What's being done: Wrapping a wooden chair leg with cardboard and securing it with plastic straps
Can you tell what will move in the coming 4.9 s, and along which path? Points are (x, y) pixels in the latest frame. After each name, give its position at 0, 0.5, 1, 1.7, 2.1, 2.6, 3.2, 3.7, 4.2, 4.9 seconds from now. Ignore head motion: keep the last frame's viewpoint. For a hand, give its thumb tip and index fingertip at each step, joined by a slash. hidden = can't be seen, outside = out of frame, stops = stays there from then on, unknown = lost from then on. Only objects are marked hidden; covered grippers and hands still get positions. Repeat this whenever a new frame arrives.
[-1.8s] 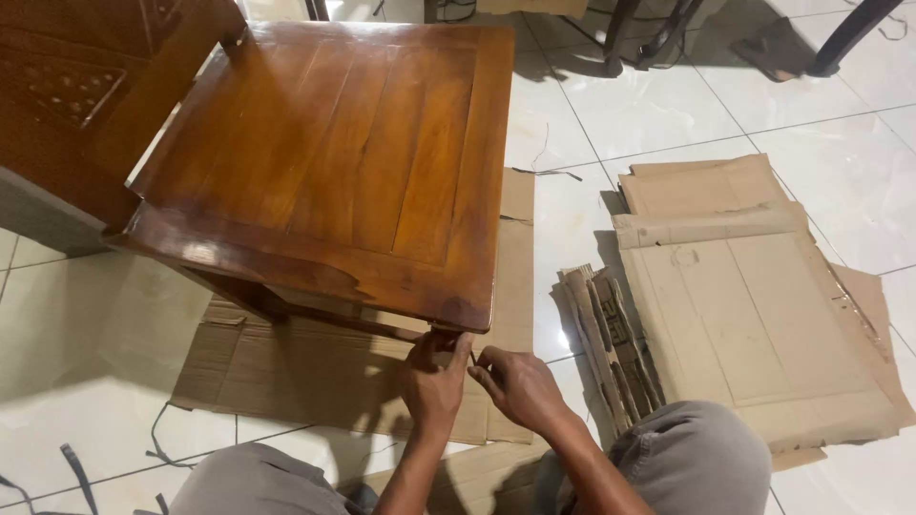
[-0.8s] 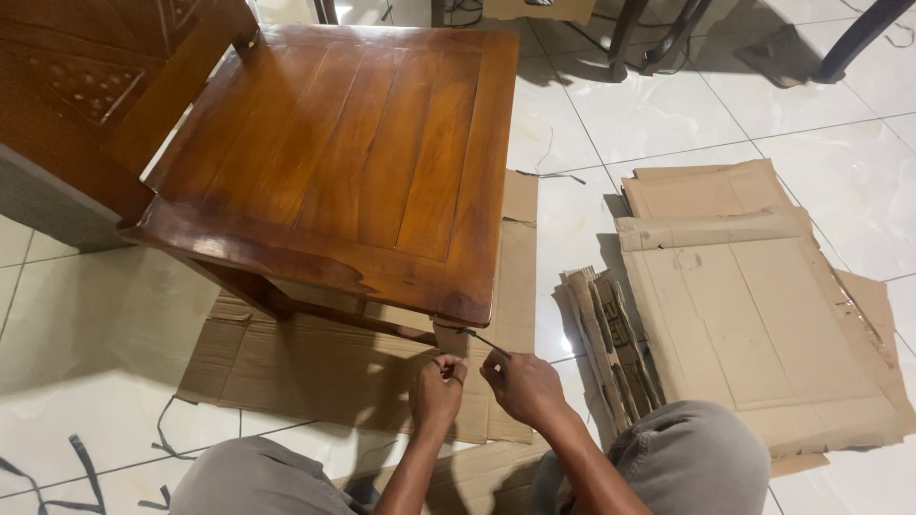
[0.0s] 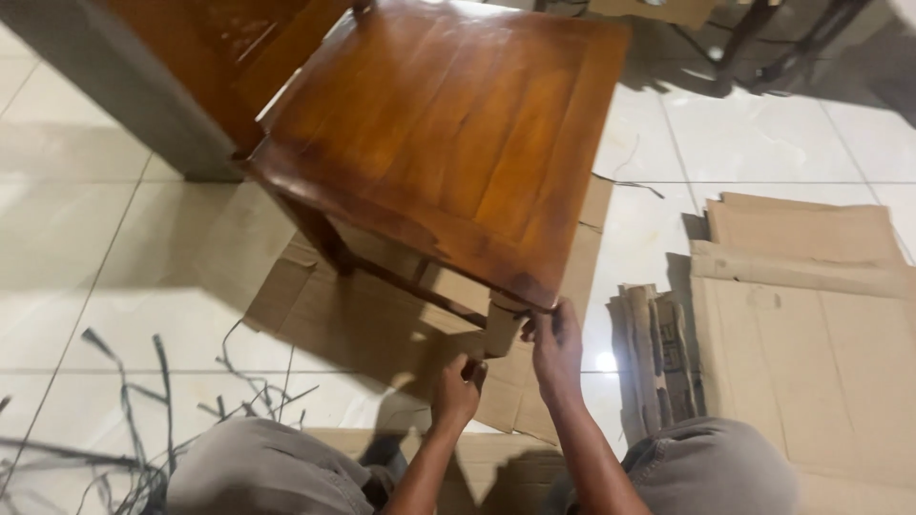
black plastic strap: hidden hidden hidden (253, 446) (257, 379) (354, 369) (467, 347) (544, 330) (532, 355) (536, 352)
left hand: (483, 367)/(475, 371) (398, 384)/(389, 381) (332, 424)/(316, 425) (292, 448)/(291, 446) (269, 373)/(260, 371) (355, 360)/(351, 363) (423, 337)/(427, 338) (469, 308)/(462, 307) (496, 299)/(496, 300) (484, 336)/(487, 323)
right hand: (538, 300)/(529, 307) (451, 342)/(444, 357) (379, 405)/(386, 407) (381, 408)/(389, 411) (383, 396)/(386, 400) (367, 383)/(369, 369) (498, 347)/(502, 358) (652, 316)/(644, 320) (534, 293)/(539, 309) (554, 325)/(550, 336)

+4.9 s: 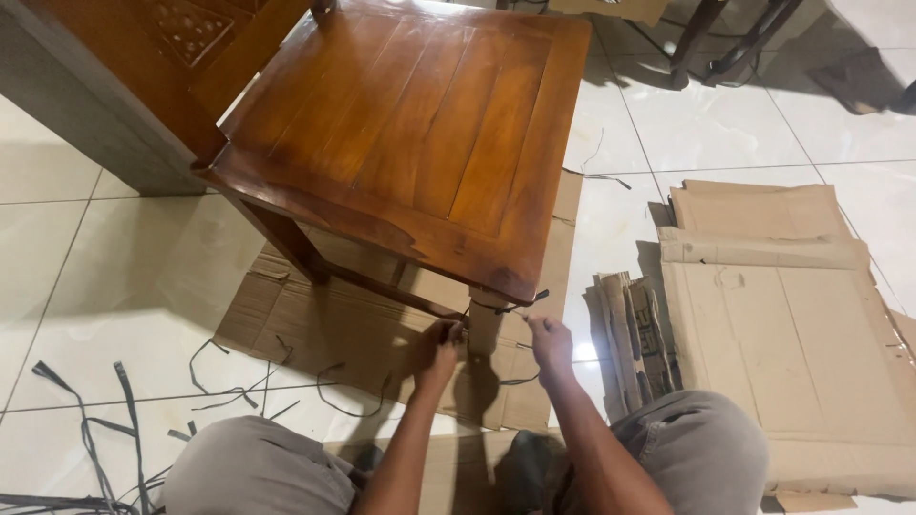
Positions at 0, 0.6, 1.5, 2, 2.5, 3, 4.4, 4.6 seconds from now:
black plastic strap: (515, 348) (486, 342) (480, 344) (472, 339) (471, 326) (486, 327) (476, 321) (478, 323)
left hand: (463, 336)/(465, 322) (474, 340)/(470, 343) (479, 341)/(473, 346) (478, 342)/(482, 343) (481, 346)/(486, 353) (481, 333)/(481, 345) (487, 319)/(483, 325) (481, 320)/(482, 327)
right hand: (530, 320)/(527, 331) (496, 344)/(494, 329) (483, 365)/(476, 346) (471, 363)/(468, 349) (458, 340)/(464, 350) (518, 317)/(513, 327) (498, 272)/(498, 269) (504, 275)/(504, 272)

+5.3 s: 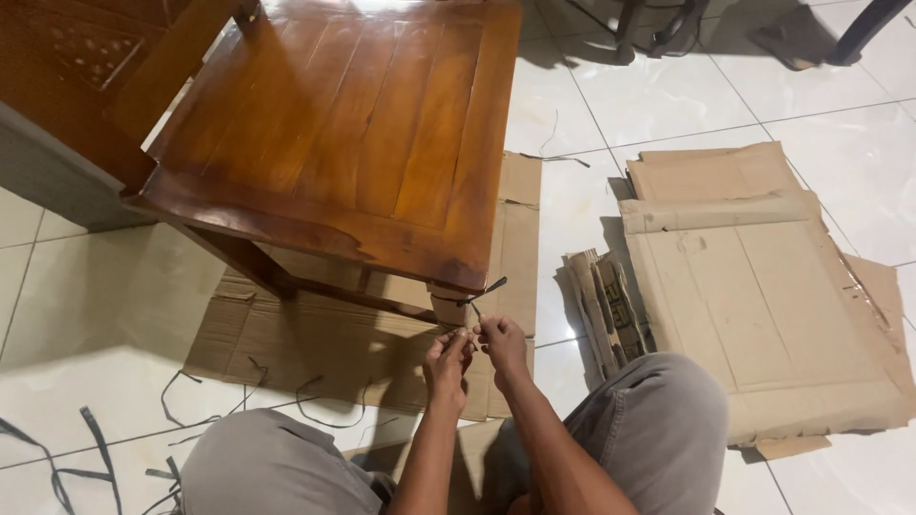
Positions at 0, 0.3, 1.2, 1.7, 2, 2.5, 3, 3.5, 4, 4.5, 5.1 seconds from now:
black plastic strap: (474, 323) (474, 320) (465, 326) (455, 336) (452, 338) (450, 335) (443, 336) (443, 325) (439, 338) (446, 344) (446, 348)
left hand: (466, 330)/(459, 333) (455, 330)/(449, 337) (454, 337)/(450, 341) (454, 346)/(455, 347) (456, 353)/(458, 355) (459, 366)/(456, 366) (435, 309)/(449, 310) (443, 301)/(443, 300) (429, 338)/(432, 342) (449, 347)/(454, 350) (456, 348)/(460, 347)
right hand: (482, 317)/(481, 325) (485, 318)/(483, 327) (485, 318)/(484, 321) (467, 330)/(472, 327) (460, 335)/(468, 330) (453, 342)/(449, 343) (451, 345)/(450, 346) (452, 345)/(450, 348) (457, 344)/(453, 349) (468, 350)/(468, 358) (466, 368)/(470, 376)

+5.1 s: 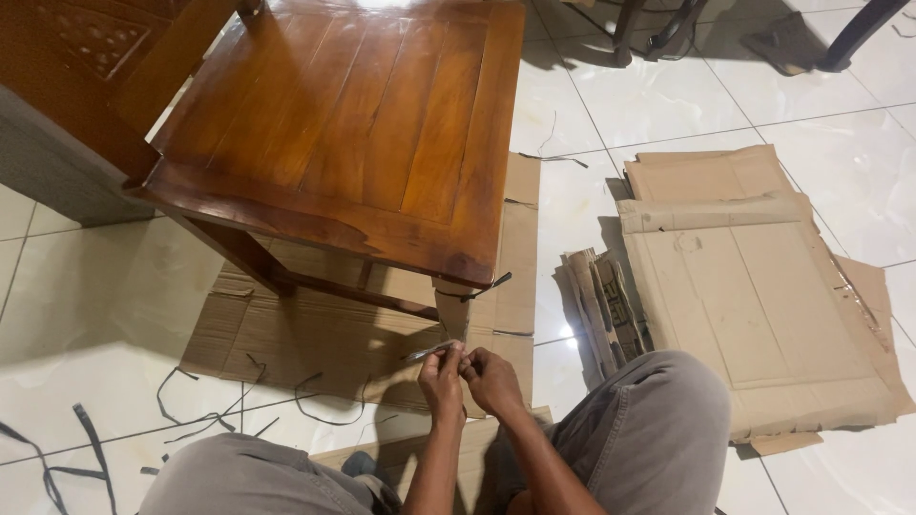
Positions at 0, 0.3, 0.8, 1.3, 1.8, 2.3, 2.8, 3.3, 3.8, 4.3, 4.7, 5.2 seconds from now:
black plastic strap: (445, 346) (447, 352) (457, 347) (454, 351) (454, 349) (454, 348) (452, 337) (455, 327) (458, 332) (454, 328) (456, 325) (462, 321)
left hand: (455, 347)/(459, 346) (451, 348)/(454, 344) (454, 347)/(456, 346) (460, 359)/(464, 349) (463, 359)/(467, 358) (454, 355)/(459, 353) (455, 339)/(456, 345) (454, 334)/(458, 332) (461, 347)/(466, 333) (445, 335)/(439, 340) (428, 336)/(434, 343) (425, 328)/(432, 349)
right hand: (465, 366)/(469, 374) (466, 367)/(471, 374) (476, 381)/(473, 379) (467, 340)/(467, 331) (459, 331)/(459, 340) (466, 332)/(466, 342) (465, 341)/(461, 335) (468, 332)/(466, 339) (465, 341)/(468, 343) (483, 321)/(481, 318) (487, 319)/(485, 322) (493, 312)/(492, 314)

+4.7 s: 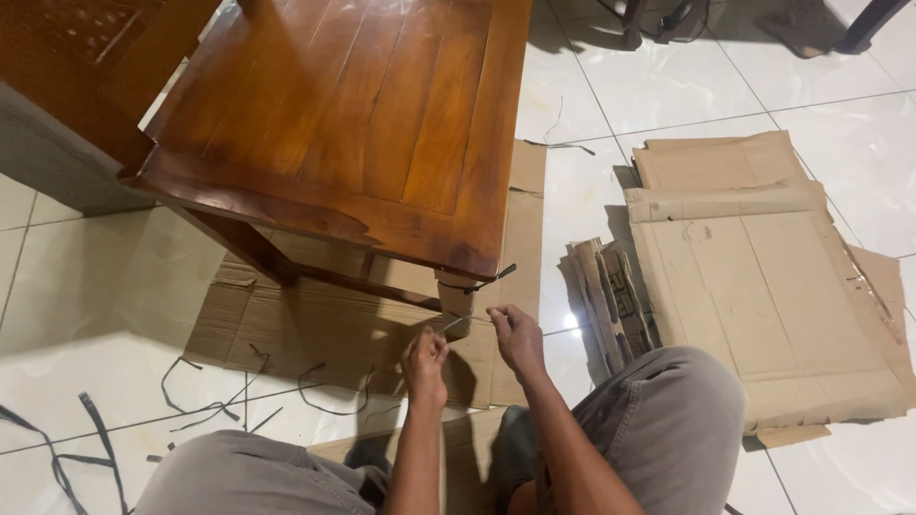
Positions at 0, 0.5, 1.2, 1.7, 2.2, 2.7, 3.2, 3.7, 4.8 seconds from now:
left hand: (430, 331)/(436, 338) (428, 323)/(434, 344) (414, 314)/(422, 317) (438, 327)/(434, 311) (404, 303)/(422, 320) (425, 310)/(425, 306) (440, 316)/(448, 327) (416, 331)/(439, 329) (457, 318)/(460, 325)
right hand: (490, 314)/(488, 317) (496, 307)/(495, 309) (508, 294)/(505, 297) (487, 303)/(490, 313) (505, 291)/(509, 296) (469, 322)/(475, 321) (465, 323)/(462, 316) (464, 319)/(463, 319) (470, 321)/(465, 325)

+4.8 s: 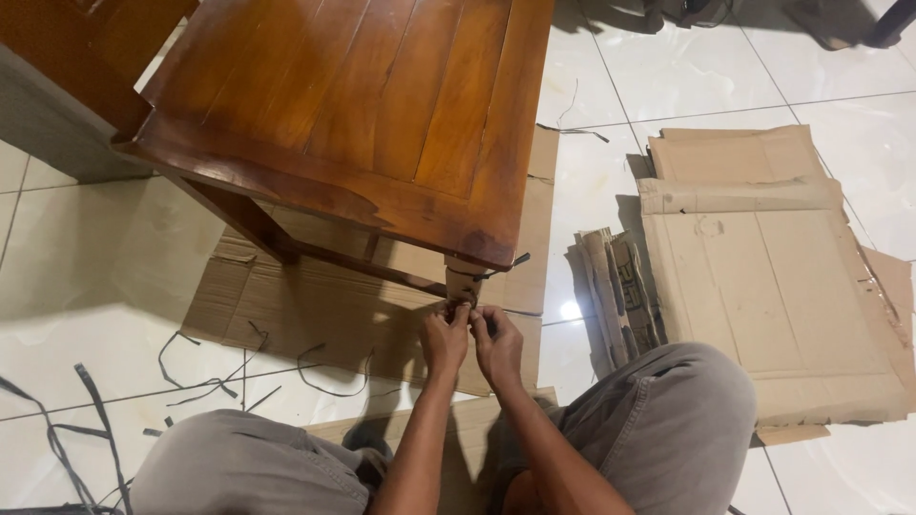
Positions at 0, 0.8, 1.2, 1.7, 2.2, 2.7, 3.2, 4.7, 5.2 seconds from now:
left hand: (462, 311)/(465, 318) (465, 306)/(465, 314) (462, 311)/(466, 314) (463, 311)/(466, 321) (453, 312)/(451, 308) (463, 309)/(458, 308) (462, 307)/(456, 305) (460, 351)/(461, 348) (411, 373)/(403, 365)
right hand: (476, 315)/(470, 319) (475, 316)/(471, 313) (472, 317)/(473, 313) (471, 317)/(468, 319) (491, 307)/(496, 309) (500, 310)/(501, 319) (499, 314)/(506, 331) (470, 369)/(466, 370) (431, 375)/(431, 380)

